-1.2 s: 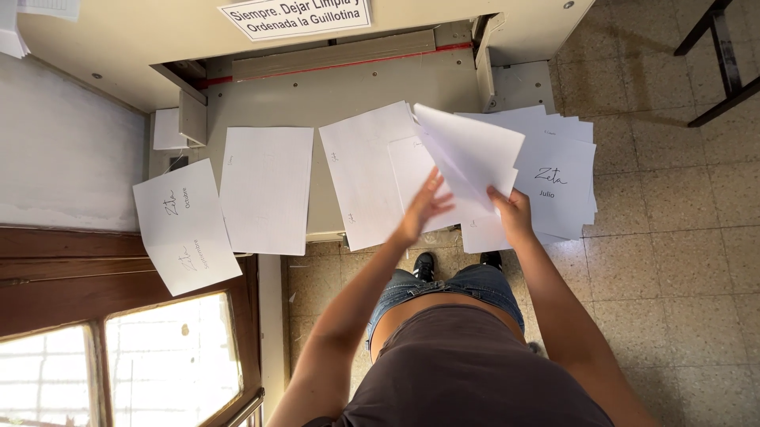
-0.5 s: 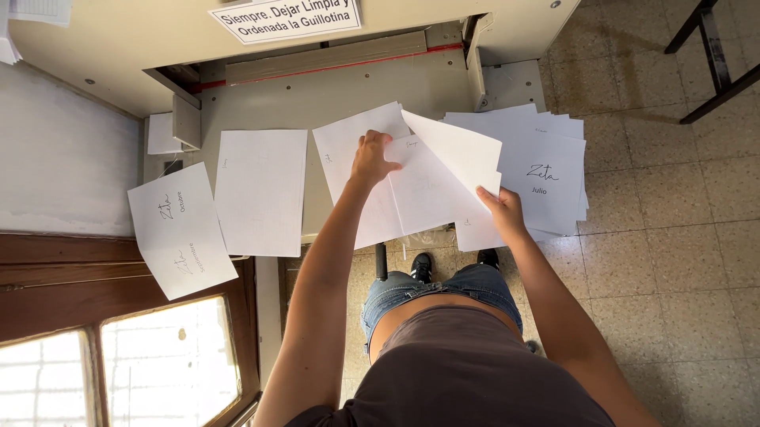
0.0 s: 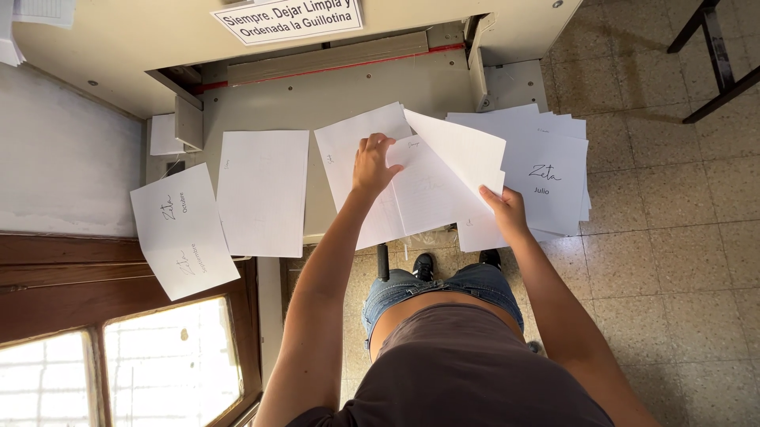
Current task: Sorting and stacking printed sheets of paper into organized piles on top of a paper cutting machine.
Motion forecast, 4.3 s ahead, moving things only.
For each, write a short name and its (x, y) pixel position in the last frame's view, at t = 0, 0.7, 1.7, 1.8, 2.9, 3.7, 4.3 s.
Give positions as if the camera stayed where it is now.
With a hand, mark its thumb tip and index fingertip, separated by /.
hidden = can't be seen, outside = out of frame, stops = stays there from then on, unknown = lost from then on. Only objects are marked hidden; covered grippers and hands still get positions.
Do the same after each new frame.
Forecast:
left hand: (398, 168)/(392, 143) (421, 187)/(428, 190) (418, 186)/(411, 175) (418, 186)/(411, 176) (463, 167)/(430, 164) (400, 178)/(418, 183) (420, 197)/(417, 181)
right hand: (475, 182)/(481, 200) (477, 182)/(481, 199) (476, 180)/(479, 197) (476, 180)/(479, 196) (467, 189)/(470, 199) (470, 176)/(471, 184) (558, 167)/(578, 153)

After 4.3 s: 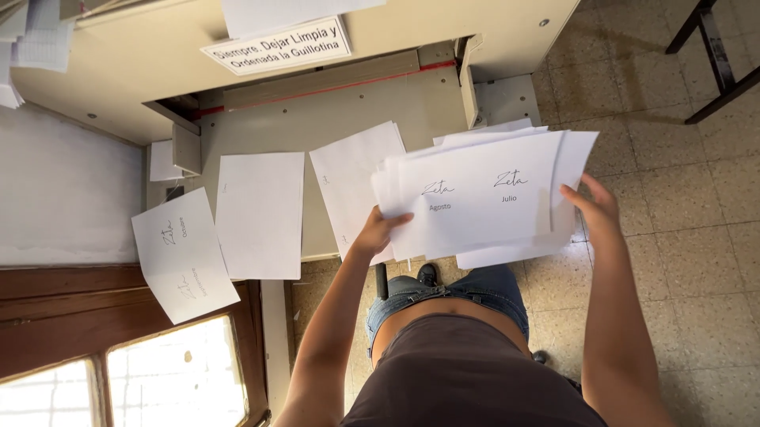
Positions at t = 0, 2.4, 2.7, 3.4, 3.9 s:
stack of white sheets printed Zeta Agosto / Julio: (477, 196) outside outside stops
stack of white sheets printed Zeta Noviembre / Diciembre: hidden (469, 190) (464, 193) (448, 196) outside
left hand: (416, 217)/(412, 200) (438, 220)/(403, 224) (433, 226)/(392, 227) (420, 235)/(402, 216) (38, 167)/(29, 203)
right hand: (553, 185)/(573, 169) outside outside (546, 185)/(550, 160) (511, 253)/(516, 233)

